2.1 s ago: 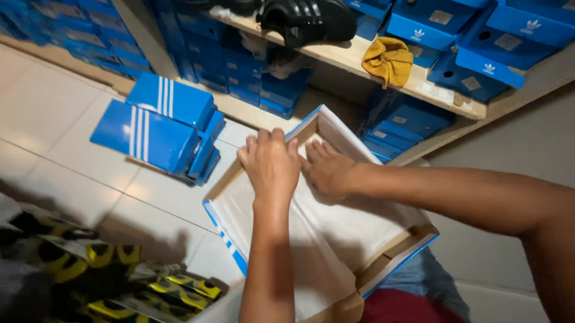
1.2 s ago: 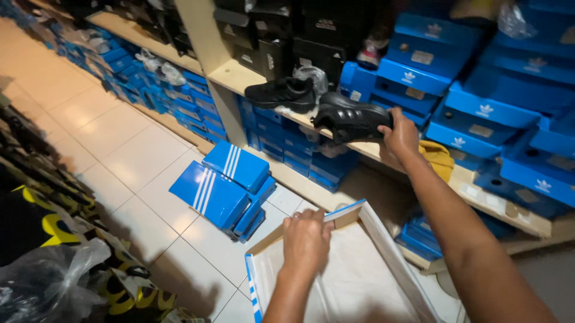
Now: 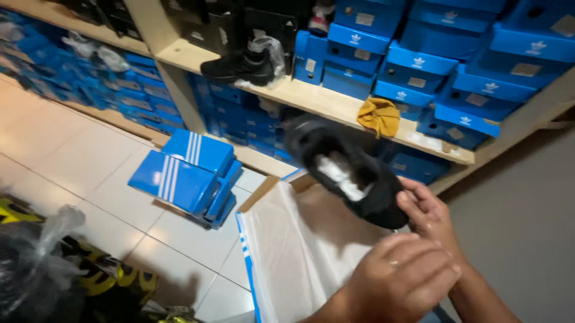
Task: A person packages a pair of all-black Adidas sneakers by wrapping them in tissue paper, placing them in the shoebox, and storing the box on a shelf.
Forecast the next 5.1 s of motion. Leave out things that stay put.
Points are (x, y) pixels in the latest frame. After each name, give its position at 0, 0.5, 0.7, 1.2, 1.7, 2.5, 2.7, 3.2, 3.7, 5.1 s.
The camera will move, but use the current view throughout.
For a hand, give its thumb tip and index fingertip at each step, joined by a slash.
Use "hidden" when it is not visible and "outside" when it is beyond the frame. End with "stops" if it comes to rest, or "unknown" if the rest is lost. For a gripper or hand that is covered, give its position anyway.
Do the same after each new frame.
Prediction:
black Adidas sneaker: (346, 172) (370, 173) (365, 184) (355, 190) (358, 203) (373, 179) (375, 184) (385, 183) (388, 188) (390, 216)
left hand: (441, 278)/(449, 275) (316, 193)/(319, 174) (360, 232)/(345, 196) (304, 214)/(352, 199) (364, 250)/(347, 231) (344, 213)/(355, 190) (316, 209)/(347, 189) (294, 201)/(357, 186) (343, 228)/(356, 194) (354, 219)/(354, 205)
right hand: (402, 202)/(399, 184) (424, 204)/(439, 177) (415, 201)/(421, 176) (434, 187)/(401, 169) (439, 159)/(409, 167) (437, 143)/(403, 127) (433, 143)/(399, 129) (456, 157)/(409, 129) (475, 182)/(428, 151) (434, 277)/(419, 219)

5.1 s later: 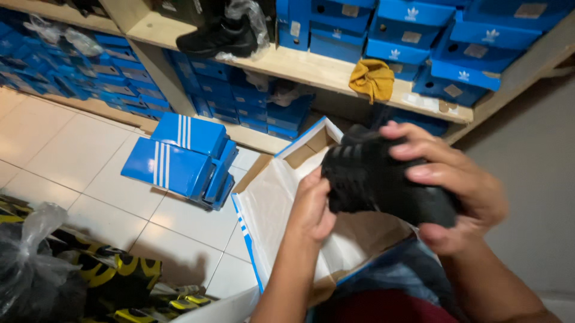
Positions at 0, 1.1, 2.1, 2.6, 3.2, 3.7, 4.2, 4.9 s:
black Adidas sneaker: (382, 178) (334, 133) (241, 148) (281, 142) (320, 147) (280, 137) (369, 179) (372, 182)
yellow cloth: (372, 79) (372, 79) (363, 70) (475, 54) (404, 219) (360, 216) (409, 97) (414, 112)
left hand: (347, 184)/(346, 169) (335, 177)/(332, 175) (270, 168)/(254, 148) (312, 179)/(292, 152) (368, 215)/(359, 182) (322, 207)/(315, 174) (368, 249)/(375, 229) (368, 245)/(366, 210)
right hand: (426, 236)/(411, 177) (363, 81)/(348, 52) (370, 85)/(378, 82) outside (430, 248)/(402, 227) (400, 262)/(362, 241) (407, 134)/(397, 100) (410, 160)/(403, 106)

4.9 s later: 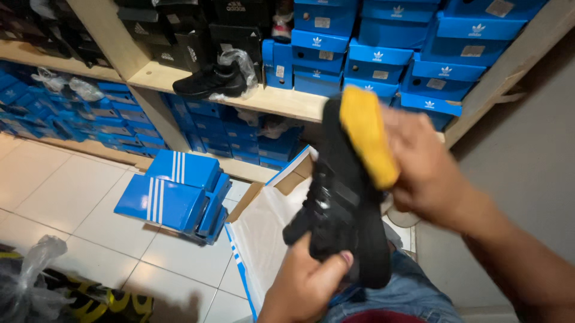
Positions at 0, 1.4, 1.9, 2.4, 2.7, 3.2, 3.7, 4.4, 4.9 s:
black Adidas sneaker: (346, 197) (263, 182) (311, 197) (321, 195) (302, 198) (299, 196) (299, 197) (263, 181) (245, 193)
yellow cloth: (368, 135) (335, 216) (367, 187) (370, 208) (357, 201) (356, 209) (351, 207) (300, 217) (312, 210)
left hand: (345, 254)/(343, 224) (298, 210)/(281, 192) (287, 202)/(302, 182) (358, 230)/(346, 210) (346, 236)/(343, 230) (339, 232)/(334, 228) (297, 196)/(296, 225) (254, 186)/(270, 203) (190, 201)/(208, 175)
right hand: (375, 176)/(362, 131) (353, 252)/(332, 210) (364, 231)/(349, 186) (366, 202)/(377, 186) (346, 168)/(347, 173) (337, 167)/(345, 181) (340, 208)/(351, 183) (320, 234)/(302, 208) (327, 234)/(317, 205)

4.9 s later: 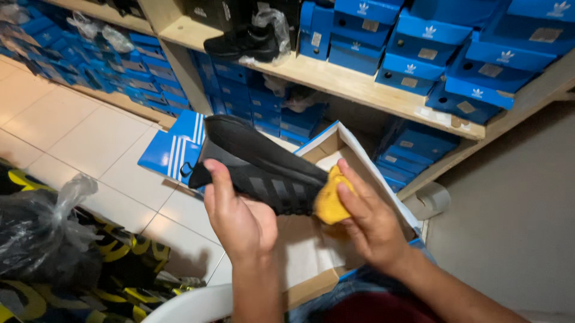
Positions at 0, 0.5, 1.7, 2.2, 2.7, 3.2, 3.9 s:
black Adidas sneaker: (265, 170) (313, 166) (315, 172) (309, 166) (296, 163) (331, 198) (358, 234)
yellow cloth: (332, 197) (372, 209) (381, 194) (376, 198) (406, 147) (335, 138) (351, 152)
left hand: (209, 172)/(230, 147) (265, 160)/(286, 154) (346, 193)/(344, 181) (327, 189)/(326, 177) (300, 183)/(297, 162) (339, 231)/(335, 219) (356, 254)/(355, 240)
right hand: (345, 224)/(339, 194) (404, 171)/(367, 171) (362, 171)/(349, 158) (379, 176)/(365, 166) (441, 120)/(422, 121) (359, 147)/(342, 138) (362, 178)/(323, 159)

